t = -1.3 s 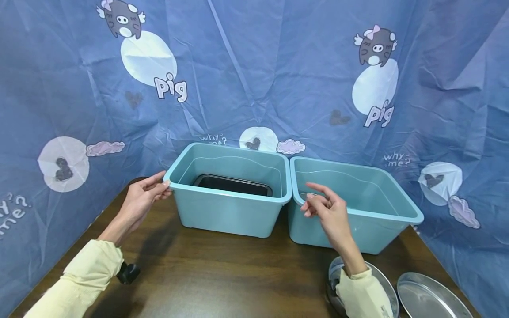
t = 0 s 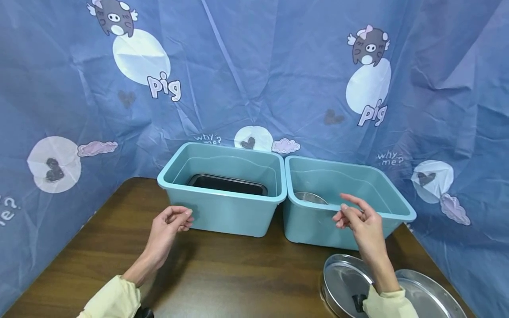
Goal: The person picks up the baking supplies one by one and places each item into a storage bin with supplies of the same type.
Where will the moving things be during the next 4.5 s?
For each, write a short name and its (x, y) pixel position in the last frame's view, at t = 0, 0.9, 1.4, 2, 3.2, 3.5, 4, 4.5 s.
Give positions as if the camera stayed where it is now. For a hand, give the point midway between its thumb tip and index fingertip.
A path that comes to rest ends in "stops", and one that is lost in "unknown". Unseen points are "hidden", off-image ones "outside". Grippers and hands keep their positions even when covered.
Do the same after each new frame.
left hand: (192, 208) (229, 224) (248, 232) (263, 239) (288, 256) (293, 262) (303, 267) (312, 270)
right hand: (334, 196) (355, 202) (365, 205) (380, 209) (403, 209) stops

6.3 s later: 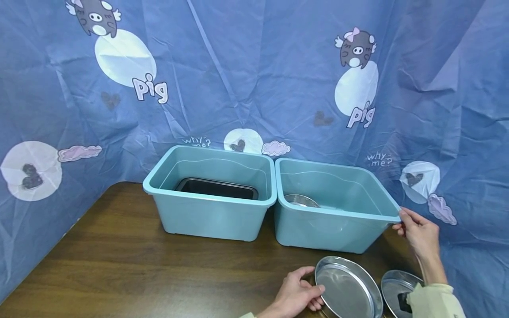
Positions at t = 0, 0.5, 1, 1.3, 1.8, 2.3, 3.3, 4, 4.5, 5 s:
round metal flour sieve: (348, 290) (349, 289) (347, 290) (342, 287) (344, 283) (345, 278) (350, 262) (351, 255) (354, 250) (355, 247)
left hand: (316, 272) (316, 274) (313, 273) (309, 269) (309, 264) (311, 256) (312, 240) (313, 233) (314, 228) (316, 225)

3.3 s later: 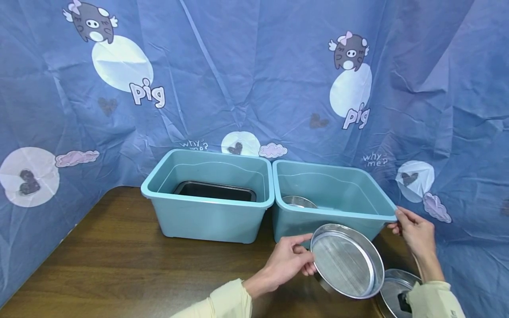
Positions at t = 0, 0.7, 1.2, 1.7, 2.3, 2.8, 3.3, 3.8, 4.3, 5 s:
round metal flour sieve: (347, 261) (348, 254) (351, 249) (352, 246) (356, 235) (355, 226) (352, 218) (350, 210) (350, 201) (344, 193)
left hand: (310, 240) (311, 233) (312, 228) (313, 226) (316, 217) (315, 210) (314, 203) (313, 198) (313, 190) (309, 183)

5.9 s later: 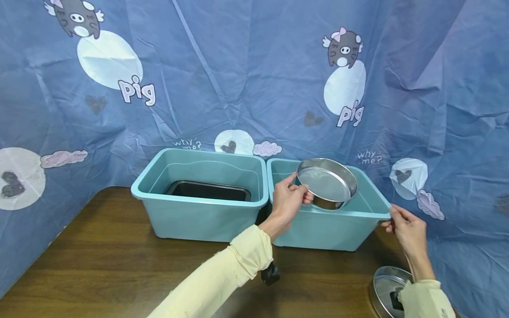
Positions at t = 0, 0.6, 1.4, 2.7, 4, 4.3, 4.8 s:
round metal flour sieve: (327, 183) (325, 183) (315, 199) (303, 201) stops
left hand: (296, 178) (297, 177) (300, 179) (324, 210) (335, 252) (340, 260) (351, 269)

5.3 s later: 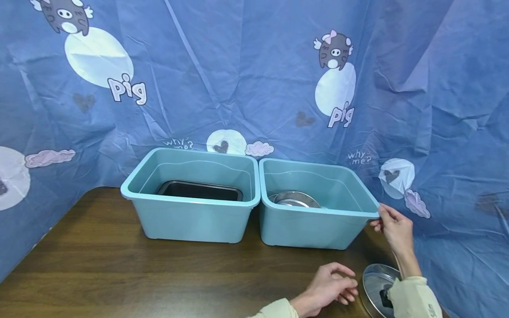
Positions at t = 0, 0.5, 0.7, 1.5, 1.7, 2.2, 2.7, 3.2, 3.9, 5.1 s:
round metal flour sieve: (391, 293) (391, 293) (391, 293) (390, 293) (391, 293) (391, 293) (390, 293) (391, 296) (381, 291) (367, 284)
left hand: (349, 273) (352, 277) (354, 278) (362, 282) (364, 281) (364, 281) (363, 281) (364, 285) (352, 278) (335, 268)

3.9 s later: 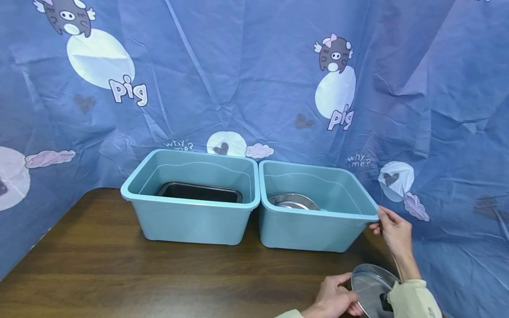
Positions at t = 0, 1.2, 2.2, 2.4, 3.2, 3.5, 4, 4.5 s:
round metal flour sieve: (380, 294) (366, 287) (352, 280) (351, 278) (348, 273) (348, 272) (349, 270) (351, 269)
left hand: (351, 281) (334, 270) (320, 263) (318, 262) (315, 258) (315, 257) (314, 254) (316, 252)

